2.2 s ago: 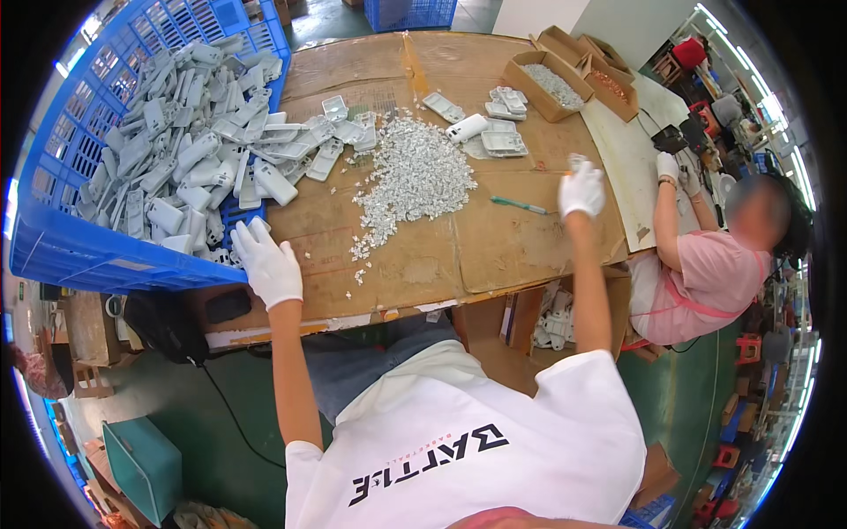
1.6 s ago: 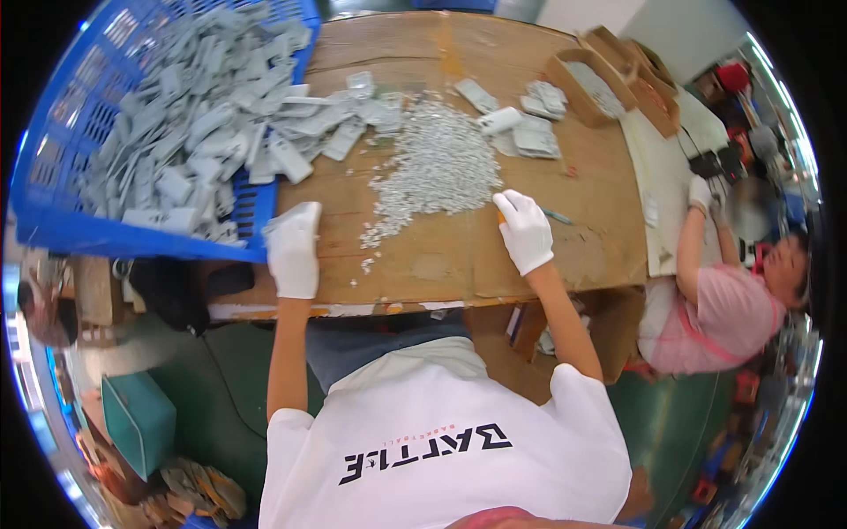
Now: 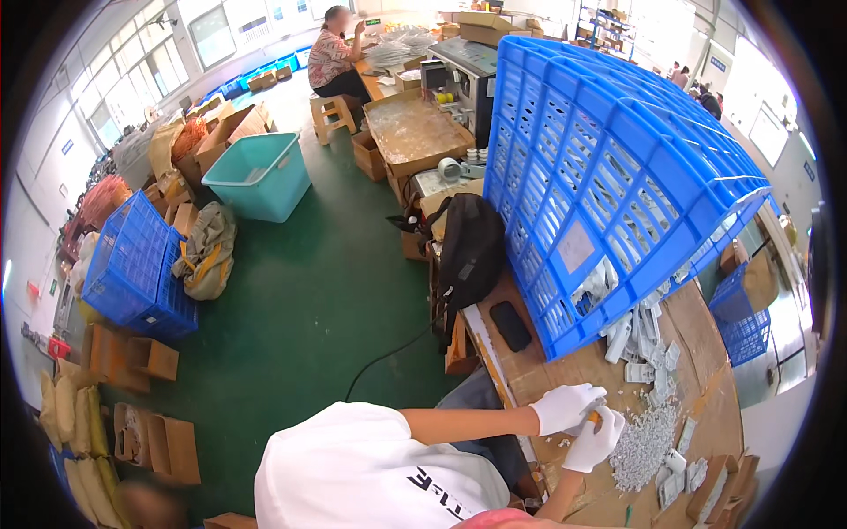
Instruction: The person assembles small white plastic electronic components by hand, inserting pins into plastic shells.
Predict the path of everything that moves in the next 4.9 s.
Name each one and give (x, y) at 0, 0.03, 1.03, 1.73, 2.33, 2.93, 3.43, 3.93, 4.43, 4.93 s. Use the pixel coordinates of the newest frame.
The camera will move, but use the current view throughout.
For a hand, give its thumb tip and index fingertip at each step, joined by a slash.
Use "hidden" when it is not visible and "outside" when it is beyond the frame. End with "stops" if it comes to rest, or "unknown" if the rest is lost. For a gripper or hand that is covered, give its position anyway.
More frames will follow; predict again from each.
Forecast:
white plastic shell: (590, 413) (590, 415) (589, 428) (589, 413) (586, 405) (582, 415) (584, 418) (578, 426) (604, 464) (609, 468)
left hand: (587, 412)/(602, 392) (586, 413)/(600, 393) (582, 427)/(605, 414) (588, 412)/(596, 404) (586, 408)/(594, 400) (580, 426)/(595, 406) (582, 430)/(596, 411) (569, 431)/(589, 415) (589, 464)/(610, 450) (592, 469)/(615, 456)
right hand: (595, 421)/(598, 412) (594, 421)/(598, 412) (592, 429)/(595, 420) (592, 420)/(599, 412) (582, 430)/(591, 411) (580, 436)/(587, 420) (582, 440)/(585, 425) (564, 445)/(576, 428) (583, 476)/(598, 464) (584, 477)/(601, 463)

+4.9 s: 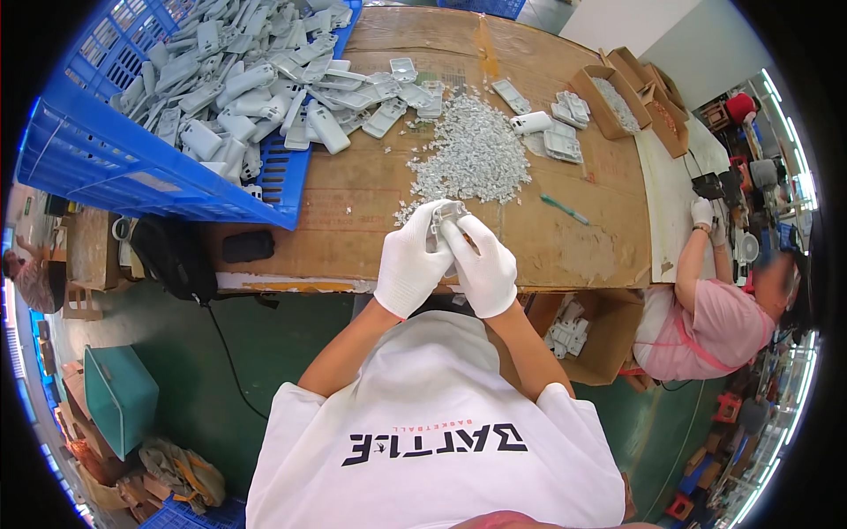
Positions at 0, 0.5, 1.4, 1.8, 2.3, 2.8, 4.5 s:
white plastic shell: (446, 226) (450, 226) (631, 173) (656, 196) stops
white plastic shell: hidden hidden hidden (313, 113) (410, 196) (387, 222) (382, 214)
left hand: (445, 235)/(448, 202) (448, 235)/(450, 205) (347, 138)/(336, 112) (307, 140)/(304, 124) (398, 208)/(392, 162) (403, 218)/(406, 193) (399, 215)/(393, 184)
right hand: (454, 245)/(445, 223) (459, 253)/(451, 227) (622, 184)/(630, 180) (591, 196)/(598, 187) (523, 209)/(524, 204) (420, 212)/(411, 200) (407, 241)/(404, 200)

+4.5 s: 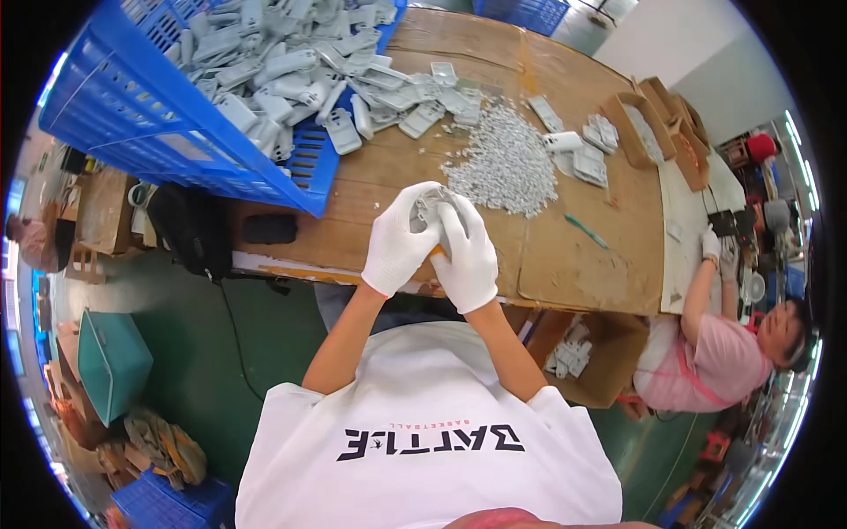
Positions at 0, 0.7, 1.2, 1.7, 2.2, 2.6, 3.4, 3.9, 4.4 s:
white plastic shell: (430, 214) (450, 222) (459, 225) (461, 227) (612, 209) (673, 234) (669, 248) stops
white plastic shell: hidden hidden hidden hidden hidden (356, 120) (407, 165) (462, 205) (453, 221)
white plastic shell: hidden hidden hidden hidden hidden hidden (391, 193) (368, 192) (368, 192)
left hand: (436, 219)/(435, 188) (454, 233)/(450, 197) (459, 241)/(453, 198) (459, 243)/(453, 206) (393, 162)/(384, 129) (356, 125)/(339, 123) (395, 178)/(398, 172) (455, 230)/(456, 206) (456, 234)/(458, 201)
right hand: (439, 245)/(443, 205) (450, 248)/(458, 219) (447, 253)/(452, 223) (445, 257)/(451, 227) (598, 223)/(608, 212) (664, 233)/(674, 229) (534, 219)/(534, 208) (473, 245)/(473, 230) (474, 222)/(468, 211)

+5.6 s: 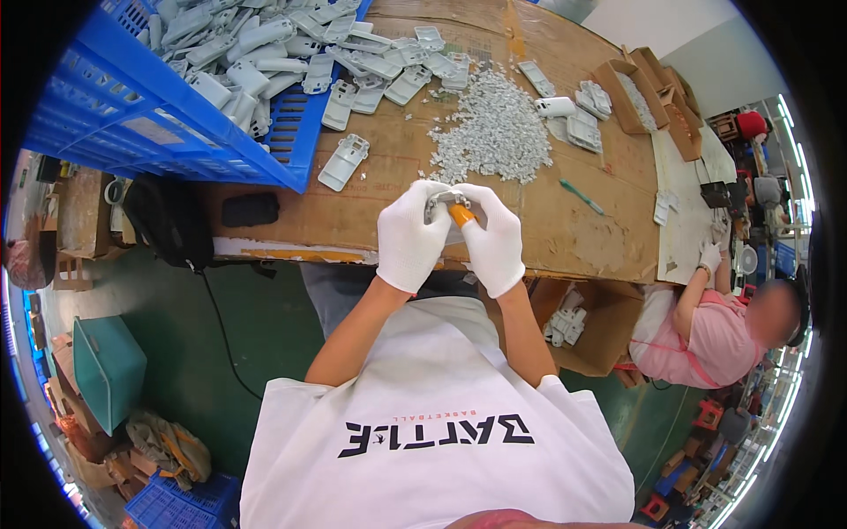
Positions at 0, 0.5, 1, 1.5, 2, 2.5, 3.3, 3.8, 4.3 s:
white plastic shell: (446, 212) (452, 206) (464, 211) (468, 211) (452, 212) (484, 218) (495, 232) (484, 221) (490, 211)
left hand: (439, 204)/(444, 193) (450, 209)/(452, 184) (453, 222)/(451, 190) (455, 228)/(445, 196) (444, 223)/(442, 186) (490, 262)/(511, 222) (494, 287)/(519, 279) (485, 263)/(501, 251) (493, 244)/(509, 232)
right hand: (459, 213)/(458, 192) (474, 227)/(478, 192) (462, 231)/(454, 208) (458, 230)/(453, 210) (448, 258)/(452, 210) (477, 246)/(494, 216) (503, 239)/(491, 225) (476, 237)/(483, 213) (485, 222)/(488, 202)

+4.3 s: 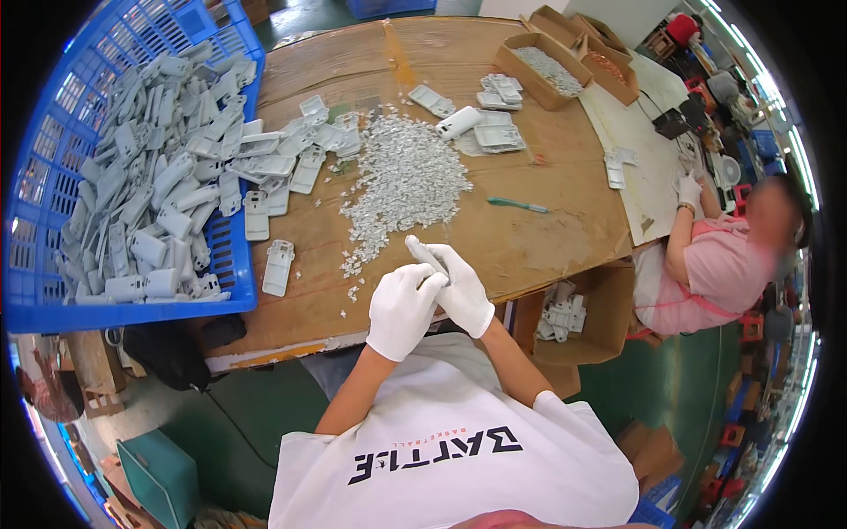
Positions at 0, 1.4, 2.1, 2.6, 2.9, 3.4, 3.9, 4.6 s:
white plastic shell: (426, 259) (614, 175) (614, 175) (614, 175) (614, 175) (614, 175) (614, 175) hidden
white plastic shell: (278, 267) (311, 261) (371, 269) (380, 259) (388, 261) (403, 268) (400, 287) (383, 289)
left hand: (433, 295)/(442, 280) (311, 261)/(294, 258) (360, 270)/(350, 240) (382, 260)/(369, 236) (395, 262)/(381, 236) (403, 267)/(393, 245) (400, 283)/(392, 264) (377, 272)/(374, 260)
right hand: (419, 277)/(420, 254) (455, 221)/(449, 214) (443, 209)/(443, 199) (395, 261)/(389, 253) (403, 255)/(399, 244) (405, 258)/(400, 241) (410, 268)/(405, 258) (407, 284)/(400, 255)

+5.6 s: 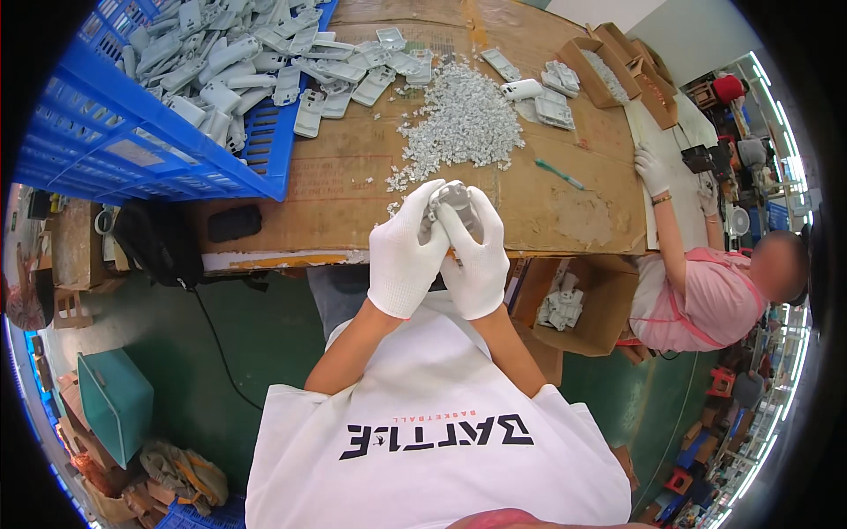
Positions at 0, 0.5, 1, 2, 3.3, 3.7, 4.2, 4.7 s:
white plastic shell: (449, 208) (442, 240) (465, 196) (658, 166) (640, 170) stops
white plastic shell: (373, 86) (373, 86) (373, 86) (361, 92) (379, 163) (394, 175) (411, 186) (422, 190)
left hand: (440, 219)/(438, 186) (443, 232)/(441, 197) (446, 218)/(442, 182) (355, 119)/(342, 106) (374, 167)/(371, 154) (399, 182)/(390, 153) (413, 195)/(404, 168) (419, 193)/(412, 169)
right hand: (447, 243)/(441, 205) (442, 250)/(442, 215) (445, 224)/(453, 201) (638, 174)/(646, 170) (466, 183)/(464, 171) (405, 173)/(403, 158) (415, 179)/(407, 158) (427, 181)/(420, 166)

